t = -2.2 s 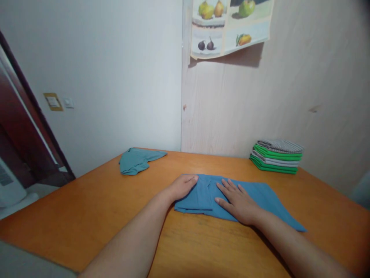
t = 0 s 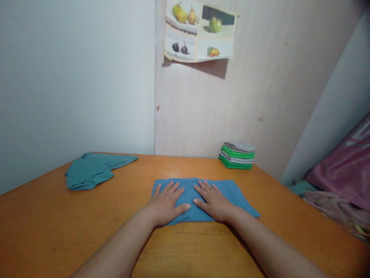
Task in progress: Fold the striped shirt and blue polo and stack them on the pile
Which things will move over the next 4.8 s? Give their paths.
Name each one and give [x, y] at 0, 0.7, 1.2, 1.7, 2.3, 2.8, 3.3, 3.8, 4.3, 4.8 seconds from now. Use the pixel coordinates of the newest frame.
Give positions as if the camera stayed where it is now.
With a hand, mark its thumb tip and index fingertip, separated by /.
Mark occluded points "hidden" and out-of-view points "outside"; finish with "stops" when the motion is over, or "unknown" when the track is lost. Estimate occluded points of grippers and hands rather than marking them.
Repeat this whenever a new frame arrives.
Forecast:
blue polo shirt: [201, 200] [201, 200] [202, 199] [202, 198] [190, 200] stops
right hand: [195, 202]/[195, 186] [238, 186]/[244, 194] [233, 194]/[239, 196] [228, 187]/[228, 185] [202, 194]/[202, 190] [198, 178]/[198, 184] [190, 191]/[188, 184] unknown

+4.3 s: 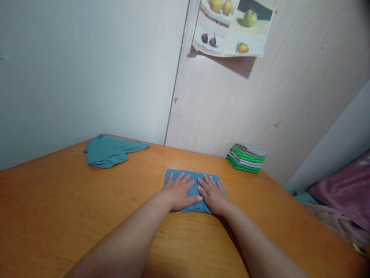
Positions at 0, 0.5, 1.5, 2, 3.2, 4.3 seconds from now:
blue polo shirt: [195, 192] [196, 193] [193, 211] [196, 214] [191, 215] [186, 215]
left hand: [203, 199]/[195, 182] [193, 181]/[188, 171] [177, 183]/[177, 183] [194, 199]/[197, 202] [190, 199]/[192, 196] [181, 168]/[177, 177]
right hand: [199, 187]/[198, 178] [208, 180]/[208, 176] [216, 189]/[223, 194] [217, 192]/[222, 191] [205, 199]/[201, 194] [168, 270]/[167, 245]

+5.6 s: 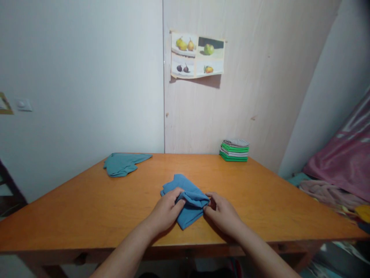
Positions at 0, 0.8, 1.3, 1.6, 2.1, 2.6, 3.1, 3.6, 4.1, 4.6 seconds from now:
blue polo shirt: [186, 200] [185, 200] [184, 200] [186, 199] [187, 200] [184, 198] [189, 192] [194, 202] [194, 208] [198, 214]
left hand: [187, 199]/[189, 201] [180, 218]/[187, 216] [165, 192]/[168, 191] [170, 199]/[173, 196] [165, 203]/[171, 200] [182, 220]/[189, 206] [186, 185]/[191, 179] [192, 191]/[199, 184] [193, 189]/[200, 182] [201, 190]/[207, 184]
right hand: [208, 208]/[203, 199] [208, 201]/[206, 206] [193, 217]/[190, 202] [187, 222]/[180, 215] [192, 230]/[180, 216] [192, 216]/[183, 209] [223, 198]/[219, 183] [219, 210]/[217, 201] [219, 206]/[217, 184] [221, 203]/[216, 193]

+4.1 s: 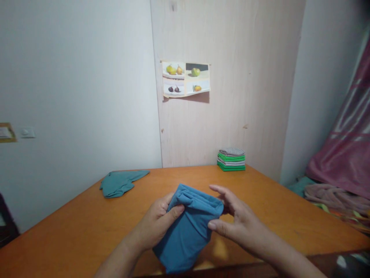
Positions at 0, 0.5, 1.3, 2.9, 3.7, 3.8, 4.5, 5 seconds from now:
blue polo shirt: [187, 229] [191, 236] [205, 221] [206, 224] [206, 224] [206, 224] [204, 226] [201, 222]
left hand: [184, 208]/[192, 199] [192, 209]/[199, 201] [186, 201]/[182, 203] [213, 234]/[204, 209] [206, 210]/[201, 202] [204, 208]/[199, 202] [204, 212]/[201, 207] [208, 210]/[206, 200]
right hand: [211, 225]/[210, 200] [212, 221]/[209, 210] [213, 203]/[214, 211] [205, 214]/[205, 204] [234, 201]/[228, 202] [234, 203]/[230, 205] [227, 205]/[224, 198] [217, 205]/[212, 204]

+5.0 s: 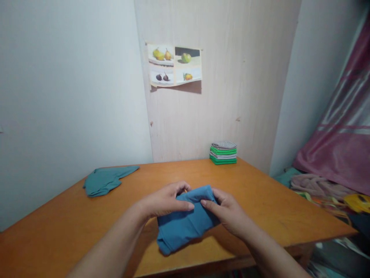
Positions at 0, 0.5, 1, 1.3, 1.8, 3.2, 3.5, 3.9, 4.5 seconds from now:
blue polo shirt: [187, 220] [182, 224] [180, 227] [179, 227] [179, 228] [194, 222] [195, 222] [194, 222] [197, 223]
left hand: [194, 208]/[193, 197] [195, 205]/[193, 199] [193, 204]/[188, 201] [190, 202]/[187, 199] [186, 200]/[179, 196] [177, 228]/[184, 224] [169, 242]/[181, 230] [170, 230]/[177, 229] [197, 215]/[195, 198]
right hand: [203, 202]/[199, 201] [197, 202]/[196, 193] [196, 207]/[194, 201] [196, 204]/[197, 205] [194, 215]/[195, 200] [224, 208]/[219, 203] [217, 235]/[212, 221] [218, 236]/[212, 232] [233, 212]/[233, 220]

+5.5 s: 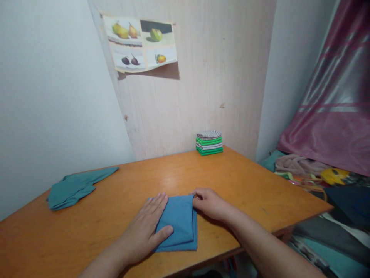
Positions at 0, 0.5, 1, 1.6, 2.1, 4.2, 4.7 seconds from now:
left hand: [169, 231]/[169, 199] [169, 232]/[169, 200] [170, 233]/[169, 199] [170, 233]/[169, 199] [171, 234]/[169, 199] [155, 199]/[153, 206] unknown
right hand: [192, 203]/[192, 205] [194, 200]/[194, 198] [195, 202]/[190, 200] [199, 209]/[202, 214] [198, 211]/[196, 213] [199, 199]/[199, 204] [197, 196]/[197, 204]

